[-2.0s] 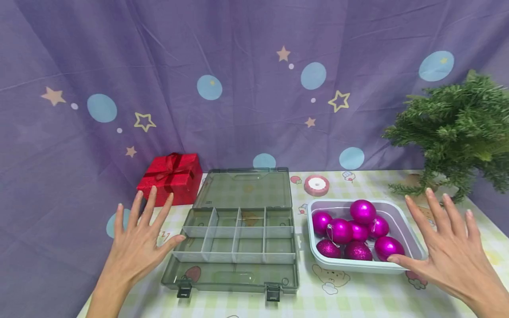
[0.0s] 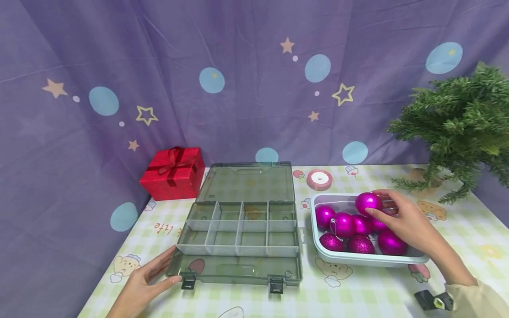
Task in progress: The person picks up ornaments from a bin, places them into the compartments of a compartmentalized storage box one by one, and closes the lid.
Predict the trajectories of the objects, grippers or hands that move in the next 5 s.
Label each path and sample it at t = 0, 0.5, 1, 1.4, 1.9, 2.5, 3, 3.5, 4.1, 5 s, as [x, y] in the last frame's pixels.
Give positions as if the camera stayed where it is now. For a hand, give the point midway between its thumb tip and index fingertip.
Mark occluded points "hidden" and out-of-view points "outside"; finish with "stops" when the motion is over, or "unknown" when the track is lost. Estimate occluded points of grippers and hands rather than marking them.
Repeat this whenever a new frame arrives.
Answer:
smooth magenta ball ornament: [368, 204] [360, 203] [341, 202] [323, 203] [304, 208] [292, 216] [280, 238] stops
right hand: [364, 202] [358, 202] [338, 200] [319, 202] [300, 206] [286, 214] [283, 218] [310, 210] [332, 209] [336, 222]

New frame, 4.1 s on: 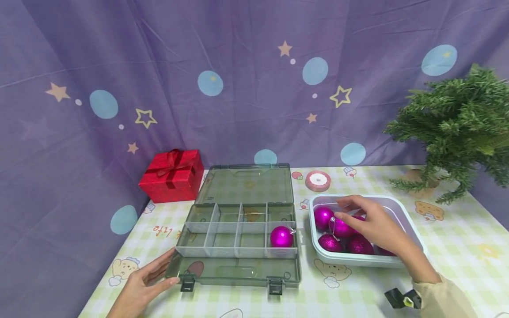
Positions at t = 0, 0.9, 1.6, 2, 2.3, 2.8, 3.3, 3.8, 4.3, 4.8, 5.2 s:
smooth magenta ball ornament: [341, 225] [342, 226] [341, 223] [340, 218] [334, 215] [312, 212] [289, 216] [270, 222] [262, 227] [252, 233] [251, 239]
right hand: [331, 210] [334, 223] [333, 222] [332, 217] [326, 213] [307, 211] [283, 215] [262, 221] [253, 226] [250, 227] [259, 224]

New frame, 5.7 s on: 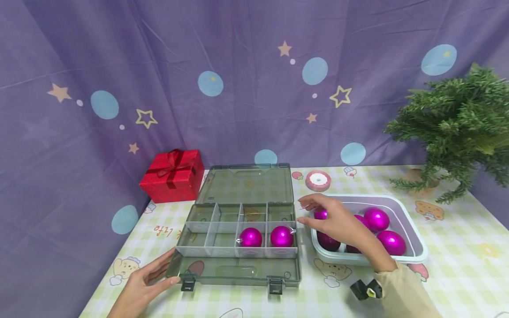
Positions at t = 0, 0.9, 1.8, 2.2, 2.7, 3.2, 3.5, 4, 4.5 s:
smooth magenta ball ornament: [321, 215] [321, 215] [323, 216] [324, 216] [327, 205] [309, 203] [297, 204] [287, 206] [280, 216]
right hand: [293, 212] [319, 211] [317, 215] [318, 215] [323, 205] [305, 200] [293, 201] [282, 205] [283, 203]

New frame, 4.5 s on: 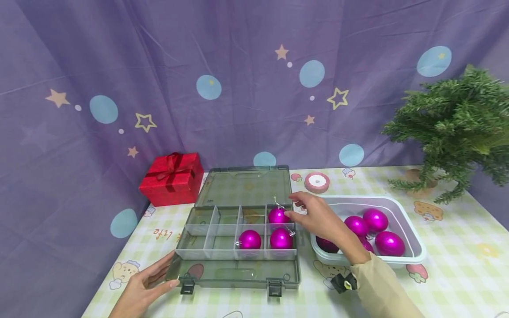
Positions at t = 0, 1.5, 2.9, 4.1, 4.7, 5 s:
glittery magenta ball ornament: [326, 244] [326, 240] [318, 208] [270, 205] [257, 209] [252, 213]
right hand: [281, 205] [318, 240] [314, 206] [265, 204] [251, 207] [249, 206]

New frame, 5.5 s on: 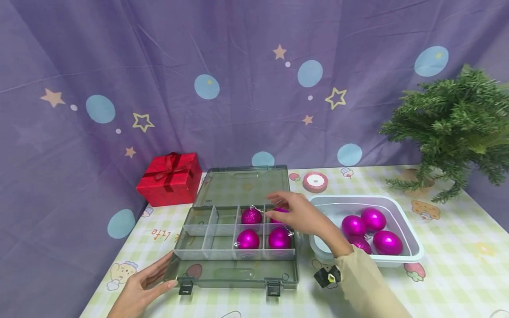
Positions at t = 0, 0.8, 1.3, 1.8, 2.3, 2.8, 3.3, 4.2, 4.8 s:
smooth magenta ball ornament: [354, 227] [354, 227] [354, 227] [354, 227] [351, 226] [347, 226] [344, 226] [339, 216] [329, 209]
right hand: [260, 206] [311, 201] [335, 204] [344, 211] [346, 217] [340, 221] [335, 224] [334, 214] [325, 208]

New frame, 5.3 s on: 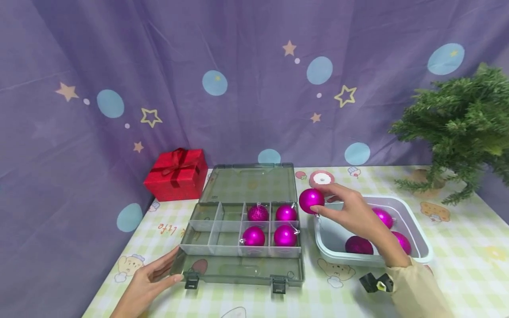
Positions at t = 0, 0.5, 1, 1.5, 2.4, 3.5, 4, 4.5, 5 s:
smooth magenta ball ornament: [312, 201] [277, 201] [250, 201] [236, 205] [233, 216] stops
right hand: [307, 199] [272, 198] [243, 198] [229, 201] [243, 195] [320, 200] [342, 223] [349, 238] [349, 243]

